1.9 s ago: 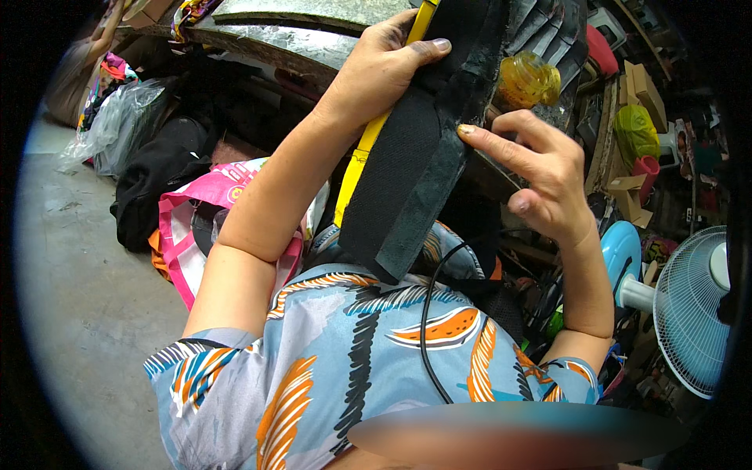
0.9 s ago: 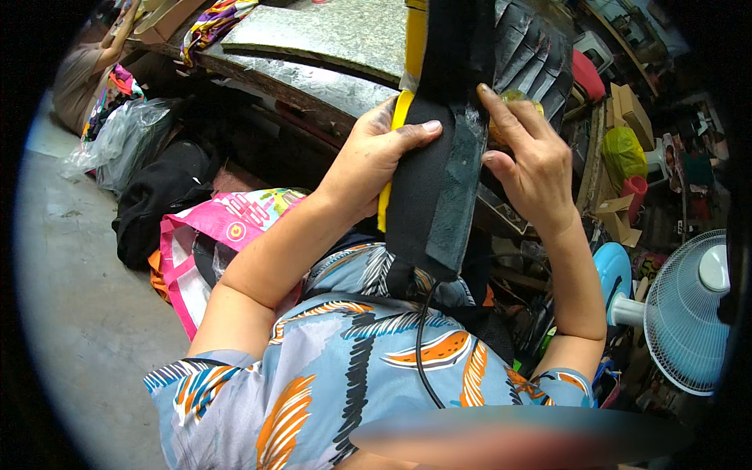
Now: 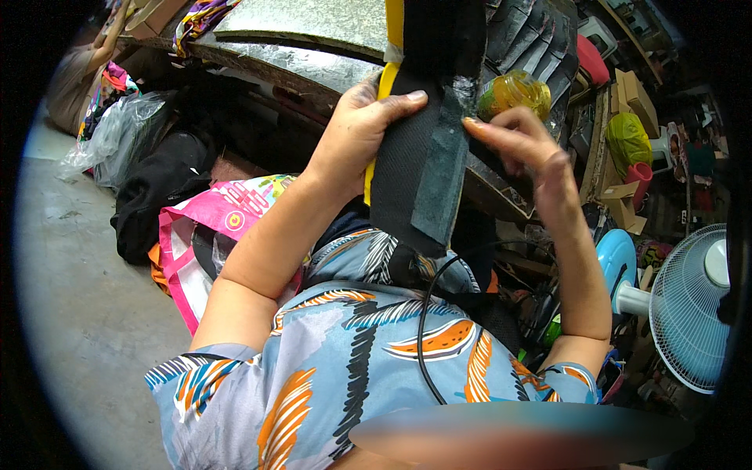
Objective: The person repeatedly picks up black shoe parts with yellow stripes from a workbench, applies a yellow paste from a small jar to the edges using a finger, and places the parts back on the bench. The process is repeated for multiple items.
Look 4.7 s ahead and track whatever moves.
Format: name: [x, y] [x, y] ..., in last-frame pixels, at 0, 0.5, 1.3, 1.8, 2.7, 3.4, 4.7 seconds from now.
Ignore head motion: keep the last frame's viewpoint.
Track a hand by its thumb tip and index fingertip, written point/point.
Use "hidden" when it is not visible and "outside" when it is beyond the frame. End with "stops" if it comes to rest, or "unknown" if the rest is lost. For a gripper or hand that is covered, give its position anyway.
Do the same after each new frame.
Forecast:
black shoe part with yellow stripe: [428, 87] [441, 64] [359, 13] [382, 30] [341, 67] [349, 90] [114, 53]
left hand: [419, 95]/[418, 89] [398, 86]/[400, 81] [397, 81]/[395, 55] [413, 90]/[411, 60] [400, 72]/[401, 52] [400, 73]/[407, 49] [237, 33]/[242, 27]
right hand: [561, 156]/[472, 113] [536, 161]/[492, 128] [540, 124]/[546, 97] [492, 132]/[461, 57] [510, 214]/[459, 113] [487, 215]/[479, 126] [585, 123]/[550, 94]

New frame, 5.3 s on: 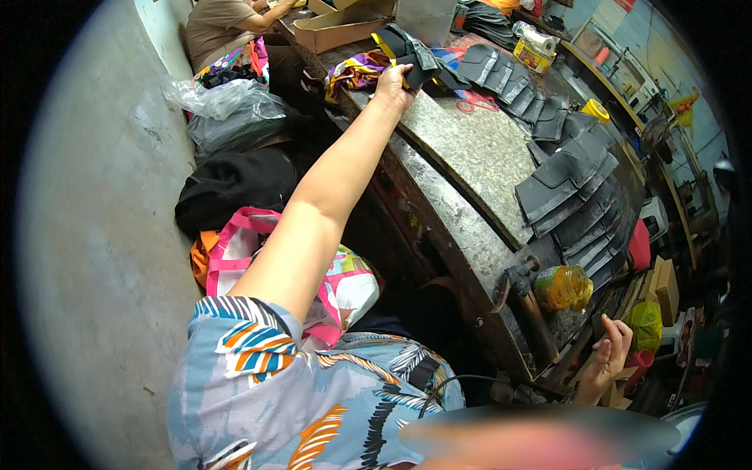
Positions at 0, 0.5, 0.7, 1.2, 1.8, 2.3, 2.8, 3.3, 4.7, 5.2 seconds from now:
black shoe part with yellow stripe: [408, 54] [415, 64] [420, 68] [470, 100] stops
black shoe part with yellow stripe: hidden hidden hidden hidden [628, 285] [536, 316] [461, 261] [468, 300] [463, 329] [463, 326]
left hand: [406, 61]/[407, 61] [420, 63]/[399, 63] [419, 69]/[394, 63] [465, 140]/[461, 107] [461, 141]/[462, 114] [528, 244]/[561, 223] [464, 223]/[465, 216] [495, 268]/[495, 268] [491, 314]/[508, 294] [488, 315]/[507, 296]
right hand: [608, 339]/[604, 321] [605, 342]/[601, 326] [609, 342]/[611, 322] [619, 283]/[637, 284] [642, 288]/[672, 285] [561, 323]/[595, 244] [569, 301]/[585, 276] [572, 298]/[595, 279] [597, 327]/[557, 291] [556, 326]/[574, 281]

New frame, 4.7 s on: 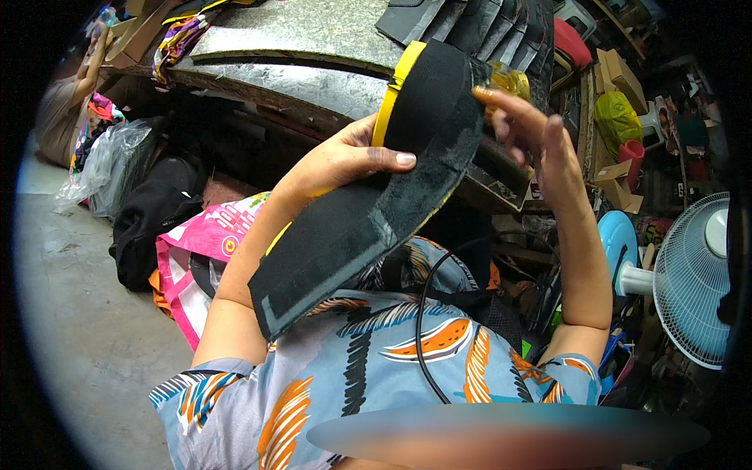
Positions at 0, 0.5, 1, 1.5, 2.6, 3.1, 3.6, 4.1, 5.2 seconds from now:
black shoe part with yellow stripe: [394, 197] [391, 194] [390, 194] [388, 187] [373, 165] [387, 167] [393, 167] [409, 151] [413, 78]
left hand: [411, 163]/[425, 131] [408, 166]/[425, 134] [409, 160]/[423, 132] [412, 152]/[422, 123] [387, 120]/[391, 96] [398, 116]/[399, 101] [406, 116]/[408, 97] [413, 95]/[416, 84] [393, 106]/[398, 88]
right hand: [556, 117]/[480, 98] [498, 137]/[496, 78] [561, 121]/[486, 102] [539, 159]/[464, 103] [552, 100]/[520, 78] [557, 64]/[530, 62] [542, 83]/[527, 78] [548, 164]/[453, 129] [458, 118]/[452, 73]

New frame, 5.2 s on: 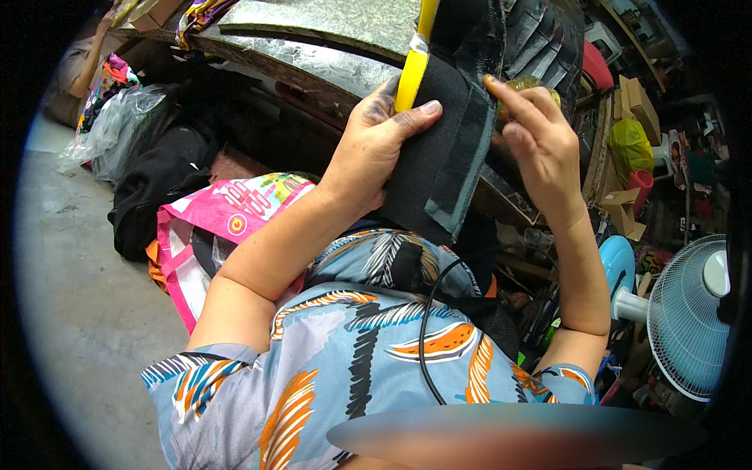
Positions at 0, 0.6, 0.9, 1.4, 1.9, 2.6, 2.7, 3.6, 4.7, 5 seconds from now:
black shoe part with yellow stripe: [456, 80] [449, 79] [455, 74] [435, 66] [440, 55] [459, 59] [457, 60] [424, 68] [431, 53] [430, 48]
left hand: [434, 104]/[437, 86] [420, 98]/[427, 80] [420, 100]/[429, 76] [408, 94]/[413, 72] [427, 107]/[419, 68] [442, 107]/[444, 71] [443, 106]/[441, 71] [423, 80]/[421, 57] [429, 87]/[426, 54] [430, 98]/[430, 62]
right hand: [498, 127]/[493, 82] [500, 195]/[479, 110] [503, 143]/[516, 83] [591, 91]/[567, 83] [560, 85]/[547, 88] [588, 130]/[498, 83] [590, 124]/[494, 83] [534, 236]/[458, 153] [475, 178]/[482, 93] [502, 199]/[485, 96]

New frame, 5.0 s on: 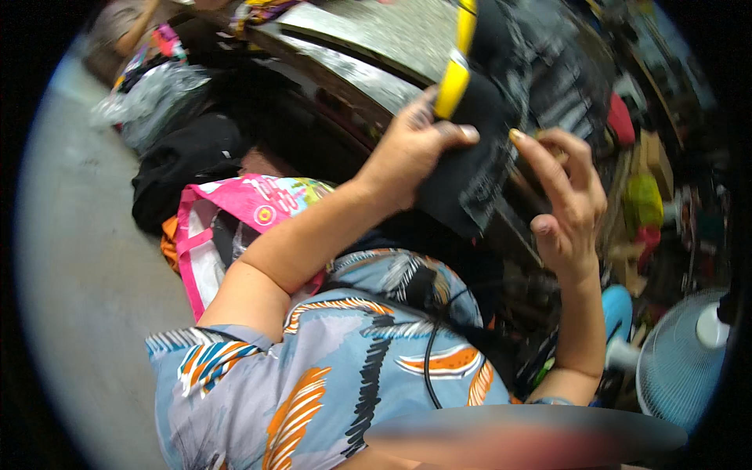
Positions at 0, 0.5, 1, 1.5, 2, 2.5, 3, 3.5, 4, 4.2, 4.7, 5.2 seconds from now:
black shoe part with yellow stripe: [484, 94] [246, 13] outside outside outside stops
black shoe part with yellow stripe: hidden [509, 43] [509, 43] [509, 43] [509, 43] [486, 19] outside [454, 174] [506, 160] [482, 180] [485, 200] [485, 201]
left hand: [472, 136]/[475, 102] [262, 33]/[272, 18] outside outside [496, 82]/[477, 27] [460, 33]/[454, 26] [279, 5]/outside [395, 74]/[431, 73] [502, 164]/[491, 109] [503, 128]/[503, 98] [505, 160]/[507, 125] [509, 169]/[511, 128]
right hand: [525, 234]/[520, 142] [606, 209]/[573, 168] [604, 220]/[576, 180] [614, 216]/[603, 177] [564, 182]/[575, 150] [562, 180]/[583, 149] [624, 186]/[633, 170] [551, 211]/[586, 100] [539, 166]/[593, 113] [535, 166]/[583, 104] [561, 164]/[563, 115] [557, 171]/[553, 121]

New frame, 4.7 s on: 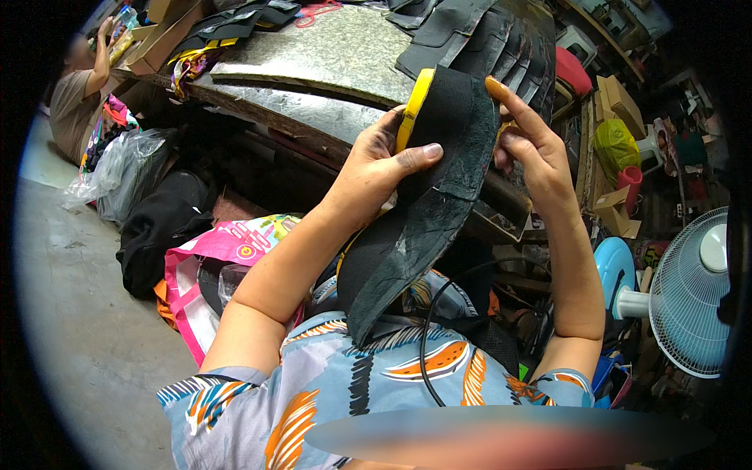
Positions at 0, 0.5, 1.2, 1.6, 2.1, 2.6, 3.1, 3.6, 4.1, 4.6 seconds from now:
black shoe part with yellow stripe: [429, 197] [428, 199] [424, 194] [429, 192] [422, 189] [416, 176] [428, 146] [409, 155] [411, 154] [405, 148]
left hand: [441, 151]/[438, 115] [445, 160]/[442, 117] [437, 145]/[438, 112] [439, 147]/[436, 111] [437, 142]/[434, 108] [426, 113]/[421, 87] [417, 124]/[423, 112] [392, 109]/[402, 108] [390, 112]/[401, 110] [386, 105]/[396, 103]
right hand: [506, 137]/[494, 86] [503, 145]/[487, 95] [513, 169]/[494, 121] [523, 145]/[509, 92] [513, 155]/[490, 117] [503, 177]/[459, 141] [480, 153]/[469, 120] [459, 200]/[459, 133] [503, 198]/[448, 159] [487, 187]/[453, 157]

